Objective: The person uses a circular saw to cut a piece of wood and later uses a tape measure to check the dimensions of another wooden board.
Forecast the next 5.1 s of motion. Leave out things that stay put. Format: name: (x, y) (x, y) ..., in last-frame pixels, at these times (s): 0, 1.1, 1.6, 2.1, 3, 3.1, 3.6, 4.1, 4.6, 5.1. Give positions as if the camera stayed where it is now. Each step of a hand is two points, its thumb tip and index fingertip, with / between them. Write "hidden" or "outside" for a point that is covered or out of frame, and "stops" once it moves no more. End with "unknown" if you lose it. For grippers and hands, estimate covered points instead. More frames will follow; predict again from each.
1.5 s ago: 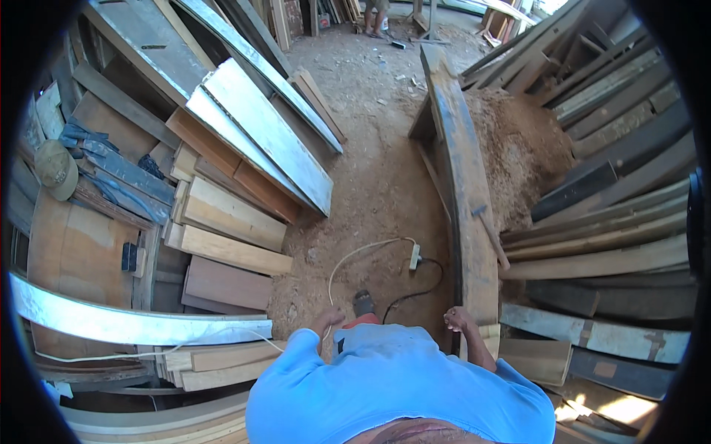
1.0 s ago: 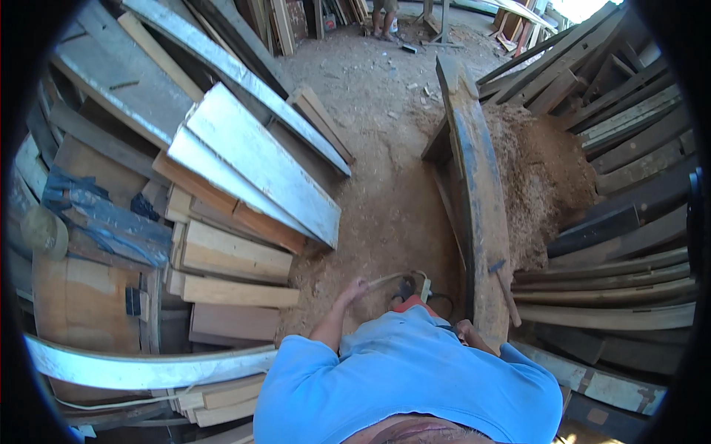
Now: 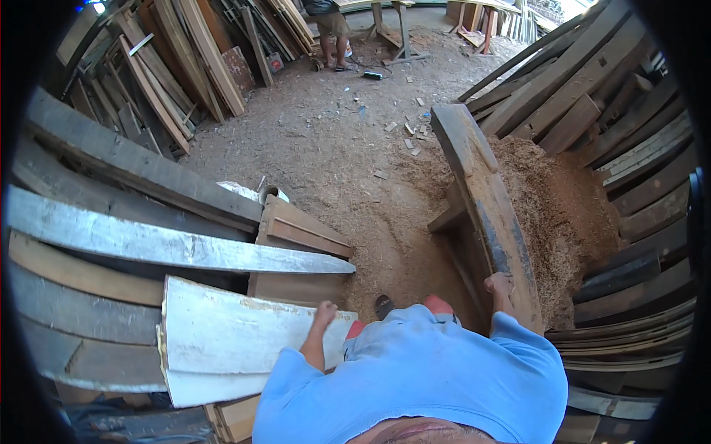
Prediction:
left hand: (343, 306)/(338, 303) (337, 227)/(336, 232) (311, 150)/(308, 153) (350, 124)/(347, 129) (376, 81)/(374, 84) (379, 72)/(377, 75) (395, 75)/(394, 79) (414, 69)/(413, 72) (422, 74)/(421, 78) (432, 63)/(431, 67)
right hand: (500, 289)/(508, 288) (448, 137)/(463, 131) (448, 134)/(467, 135) (424, 110)/(434, 115) (435, 106)/(434, 109) (436, 105)/(435, 108) (435, 95)/(433, 95) (461, 97)/(459, 99) (431, 112)/(427, 113) (446, 94)/(443, 92)

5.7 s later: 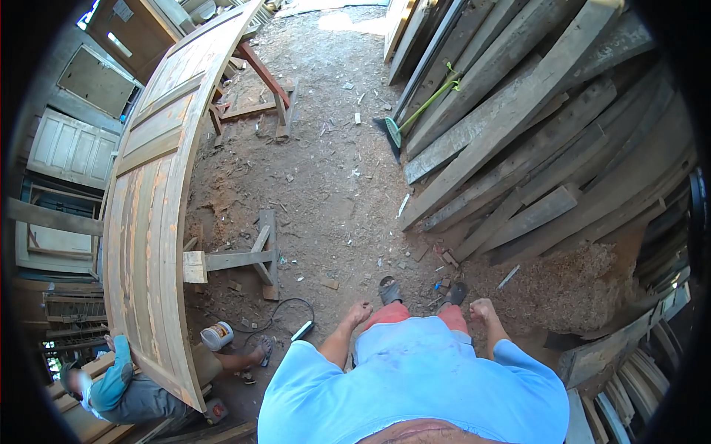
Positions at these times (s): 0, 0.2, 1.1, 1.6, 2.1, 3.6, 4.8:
small notched wooden block: (449, 260) (449, 260) (449, 260) (459, 290) (429, 232) (413, 228) (405, 231)
left hand: (373, 307)/(368, 302) (379, 315)/(374, 311) (398, 335)/(386, 321) (395, 335)/(383, 322) (400, 283)/(396, 272) (385, 249)/(409, 244) (364, 244)/(390, 250)
right hand: (471, 306)/(470, 310) (473, 301)/(474, 306) (457, 290)/(456, 279) (459, 296)/(461, 291) (442, 244)/(437, 246) (450, 240)/(445, 236) (453, 239)/(445, 234)

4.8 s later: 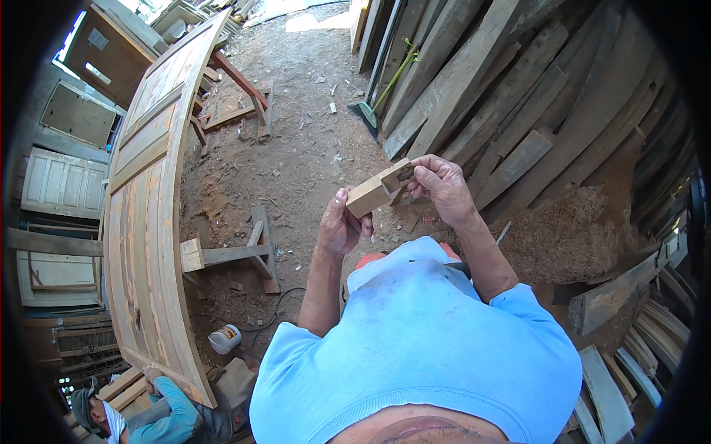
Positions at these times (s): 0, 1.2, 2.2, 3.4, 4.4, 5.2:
small notched wooden block: (380, 188) (373, 194) (366, 195) (370, 203) (372, 195) (376, 193)
left hand: (336, 189)/(361, 192) (352, 212)/(334, 191) (348, 214)/(331, 186) (351, 221)/(337, 197) (339, 204)/(349, 196) (339, 200)/(364, 197)
right hand: (417, 168)/(410, 168) (410, 192)/(401, 169) (409, 197)/(400, 176) (408, 195)/(402, 183) (408, 194)/(397, 178) (408, 194)/(397, 179)

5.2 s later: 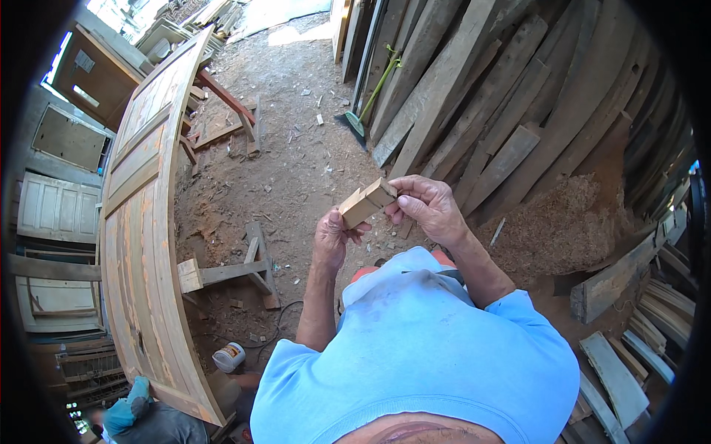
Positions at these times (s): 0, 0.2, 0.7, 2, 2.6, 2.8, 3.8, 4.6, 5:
small notched wooden block: (368, 202) (375, 204) (370, 203) (358, 210) (369, 204) (366, 200) (363, 220) hidden hidden
left hand: (332, 212)/(356, 207) (337, 210)/(366, 209) (337, 213)/(354, 198) (330, 217)/(341, 207) (345, 213)/(354, 207) (346, 212)/(349, 198) (358, 231)/(357, 206) (351, 225)/(338, 211) (363, 225)/(351, 209)
right hand: (399, 200)/(388, 187) (403, 201)/(393, 190) (408, 206)/(397, 192) (379, 198)/(384, 204) (397, 195)/(387, 189) (393, 190)/(388, 193) (383, 199)/(390, 212) (459, 258)/(468, 253) (314, 94)/(316, 70)

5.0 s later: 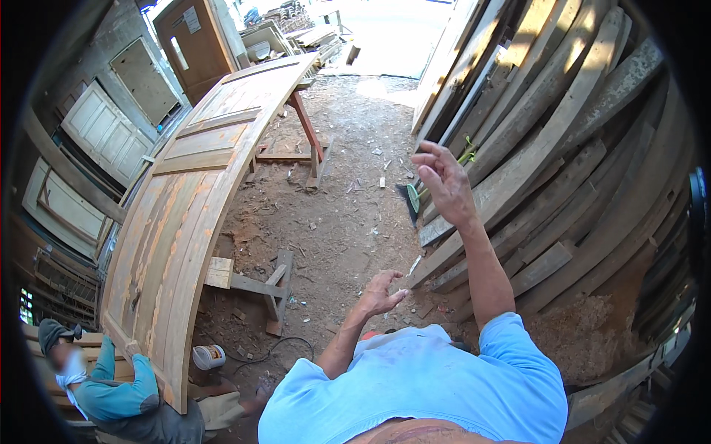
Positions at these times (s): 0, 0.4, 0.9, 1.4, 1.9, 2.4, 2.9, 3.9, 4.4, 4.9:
left hand: (405, 294)/(399, 276) (391, 315)/(385, 300) (425, 313)/(426, 295) (412, 327)/(412, 311) (409, 367)/(412, 351) unknown
right hand: (421, 172)/(425, 149) (444, 314)/(446, 314) (463, 352)/(462, 355) (461, 341)/(459, 343) (444, 413)/(442, 416) (427, 432)/(424, 433) (438, 408)/(436, 410) outside outside outside

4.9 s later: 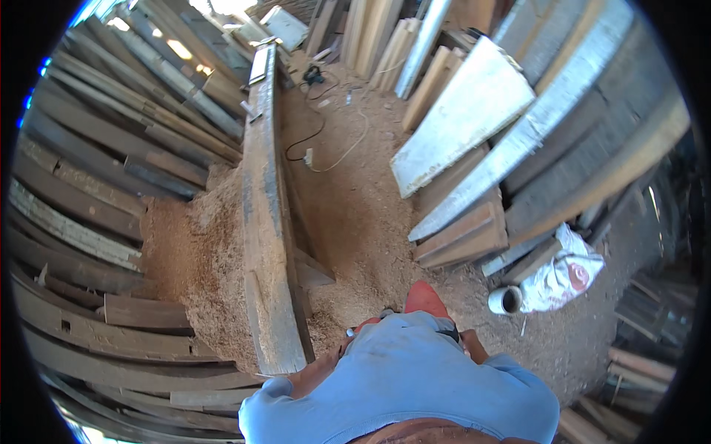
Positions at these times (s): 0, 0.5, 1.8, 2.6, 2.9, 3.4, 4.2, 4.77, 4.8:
right hand: (456, 333)/(455, 336) (443, 254)/(445, 257) (380, 135)/(383, 137) (370, 83)/(370, 84) (355, 85)/(356, 86) (334, 65)/(334, 67) (285, 49)/(288, 49) (275, 50)/(274, 47) (274, 50)/(274, 47)

